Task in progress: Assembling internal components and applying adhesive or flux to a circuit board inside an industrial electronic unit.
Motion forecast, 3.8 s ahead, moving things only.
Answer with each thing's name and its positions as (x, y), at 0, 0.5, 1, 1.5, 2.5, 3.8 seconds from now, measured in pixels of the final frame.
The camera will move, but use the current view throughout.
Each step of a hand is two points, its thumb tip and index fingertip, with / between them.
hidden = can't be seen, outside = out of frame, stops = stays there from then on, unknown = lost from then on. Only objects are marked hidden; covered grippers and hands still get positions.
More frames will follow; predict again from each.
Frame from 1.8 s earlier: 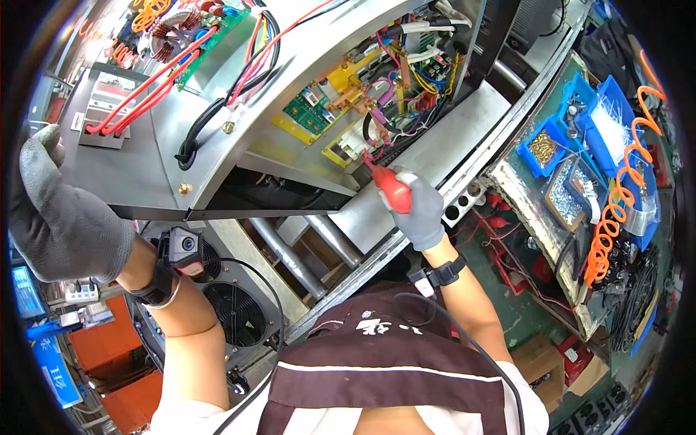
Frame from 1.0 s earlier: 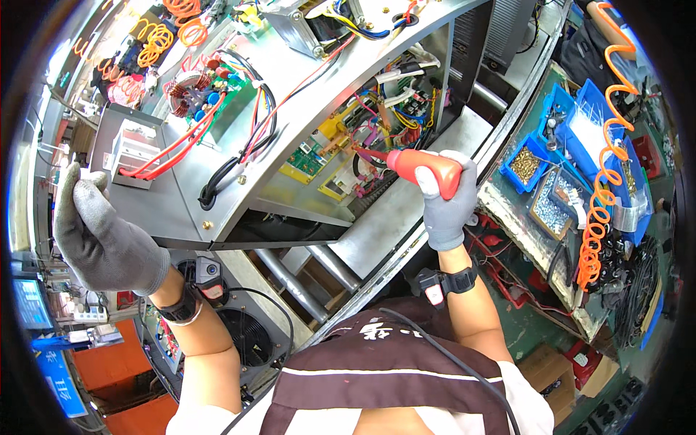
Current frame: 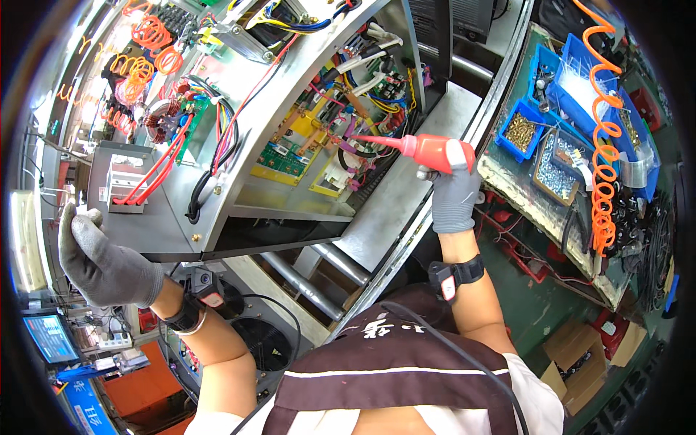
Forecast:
red squeeze bottle with long nozzle: (435, 152) (422, 142) (418, 155) (473, 187) (533, 138) (544, 143)
left hand: (76, 222)/(69, 211) (73, 224)/(68, 209) (71, 224)/(66, 208) (119, 258)/(84, 251) (344, 145)/(336, 160) (370, 164)/(340, 193)
right hand: (454, 145)/(444, 141) (440, 140)/(448, 123) (447, 145)/(438, 135) (501, 176)/(480, 178) (548, 114)/(529, 129) (556, 119)/(539, 134)

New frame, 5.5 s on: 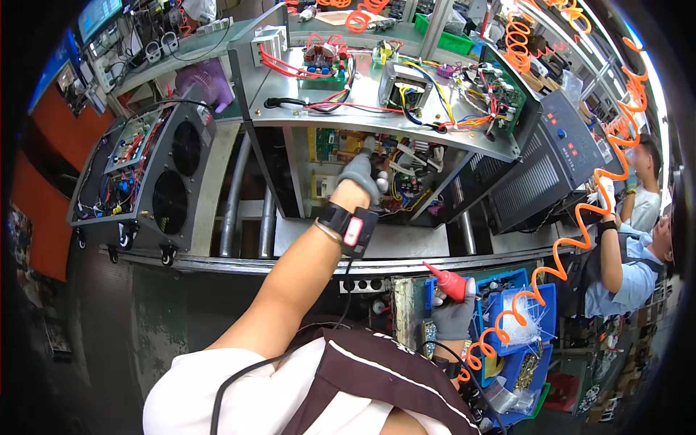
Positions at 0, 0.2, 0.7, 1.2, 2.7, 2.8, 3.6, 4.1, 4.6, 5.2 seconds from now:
red squeeze bottle with long nozzle: (451, 285) (455, 287) (461, 288) (465, 291) (459, 286) (459, 286) (453, 287) (454, 284) (488, 173) (468, 43)
left hand: (365, 144)/(374, 159) (360, 172)/(374, 171) (384, 138)/(389, 160) (388, 141)/(379, 155) (207, 68)/(197, 61) (212, 43)/(196, 36) (216, 33)/(230, 19) (231, 40)/(243, 27) (249, 42)/(267, 28) (252, 49)/(270, 31)
right hand: (476, 280)/(452, 278) (480, 284)/(456, 280) (485, 285)/(463, 280) (488, 289)/(466, 284) (477, 293)/(462, 285) (478, 292)/(463, 285) (473, 294)/(458, 288) (476, 288)/(457, 279) (520, 178)/(503, 163) (488, 23)/(476, 34)

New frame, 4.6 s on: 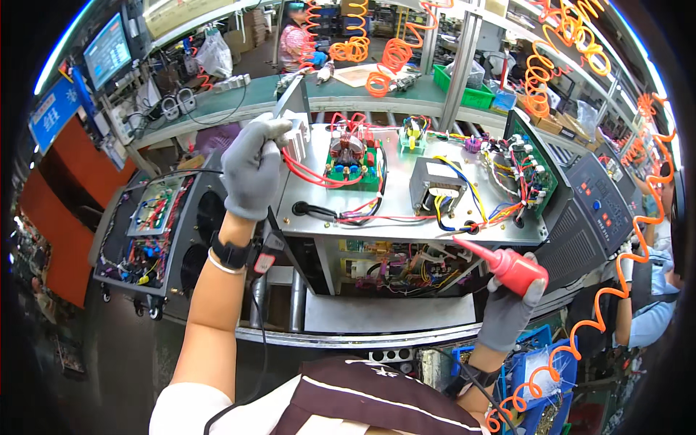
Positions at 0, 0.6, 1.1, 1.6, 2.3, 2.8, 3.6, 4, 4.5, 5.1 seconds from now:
red squeeze bottle with long nozzle: (515, 272) (502, 131) (451, 133) (448, 125) (437, 130) (437, 128) (441, 125) (440, 127) (439, 127) (579, 160)
left hand: (266, 141)/(284, 126) (271, 155)/(288, 135) (263, 159)/(284, 139) (257, 164)/(278, 135) (247, 162)/(262, 144) (247, 162)/(262, 145) (248, 163)/(263, 146) (247, 162)/(264, 144) (248, 165)/(265, 144) (268, 154)/(275, 134)
right hand: (545, 281)/(530, 255) (525, 108)/(509, 115) (458, 116)/(459, 123) (454, 107)/(453, 118) (437, 116)/(438, 122) (434, 115)/(438, 115) (433, 115)/(443, 112) (430, 121)/(444, 114) (436, 117)/(444, 118) (603, 174)/(588, 155)

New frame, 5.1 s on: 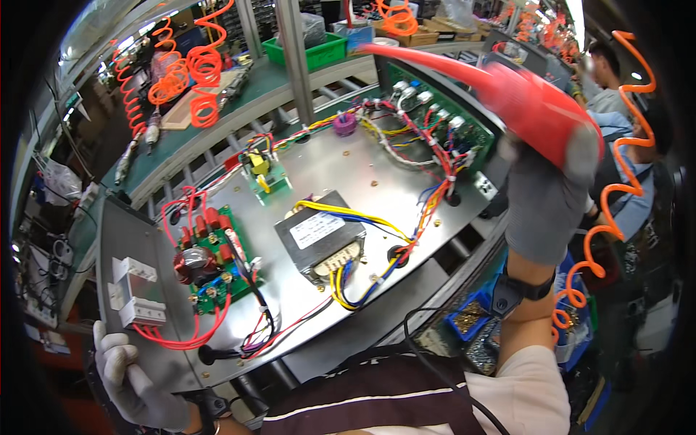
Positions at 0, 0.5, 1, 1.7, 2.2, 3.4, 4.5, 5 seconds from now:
red squeeze bottle with long nozzle: (533, 109) (555, 246) (531, 219) (527, 221) (520, 224) (519, 225) (518, 227) (533, 229)
left hand: (134, 361)/(118, 345) (128, 355)/(119, 348) (128, 358)/(120, 336) (121, 356)/(113, 338) (121, 356)/(113, 338) (121, 354)/(109, 334) (114, 350)/(105, 328) (122, 358)/(111, 333)
right hand: (586, 131)/(543, 94) (557, 259)/(588, 236) (528, 224)/(554, 217) (519, 224)/(548, 218) (511, 227)/(539, 221) (509, 228)/(538, 221) (520, 230)/(538, 226) (555, 235)/(539, 219)

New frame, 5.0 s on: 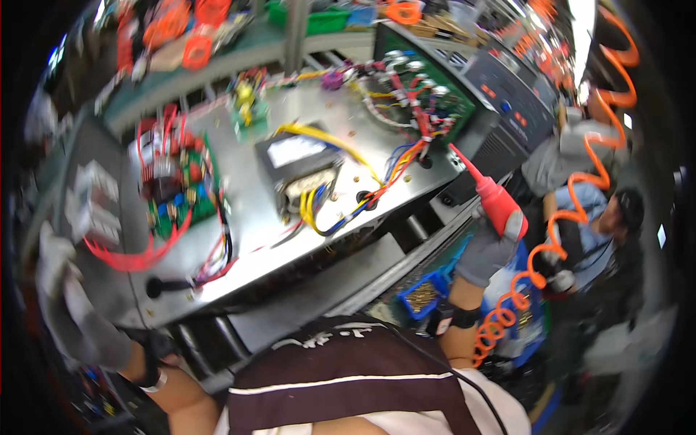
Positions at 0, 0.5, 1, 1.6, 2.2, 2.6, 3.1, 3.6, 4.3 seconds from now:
red squeeze bottle with long nozzle: (499, 207) (490, 182) (464, 187) (445, 185) (439, 182) (438, 186) (431, 174) (437, 180) (513, 210)
right hand: (521, 213)/(506, 199) (500, 185)/(505, 183) (449, 186)/(482, 183) (431, 187)/(464, 179) (433, 188)/(451, 176) (431, 191)/(446, 183) (423, 183)/(443, 170) (429, 186)/(450, 175) (536, 219)/(525, 203)

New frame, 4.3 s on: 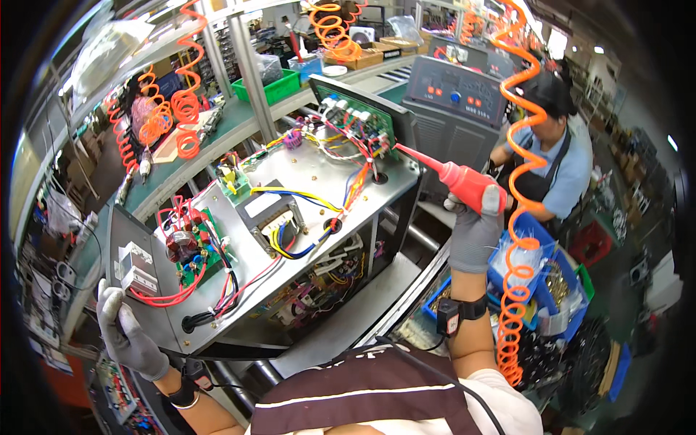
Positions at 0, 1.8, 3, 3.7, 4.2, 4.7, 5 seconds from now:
red squeeze bottle with long nozzle: (472, 187) (340, 79) (329, 74) (327, 79) (355, 63) (353, 69) (355, 72)
left hand: (120, 312)/(116, 295) (130, 328)/(127, 313) stops
right hand: (494, 186)/(485, 176) (329, 81)/(342, 58) (318, 79)/(328, 54) (316, 86)/(323, 60) (342, 63)/(358, 36) (339, 70)/(354, 45) (343, 71)/(357, 47)

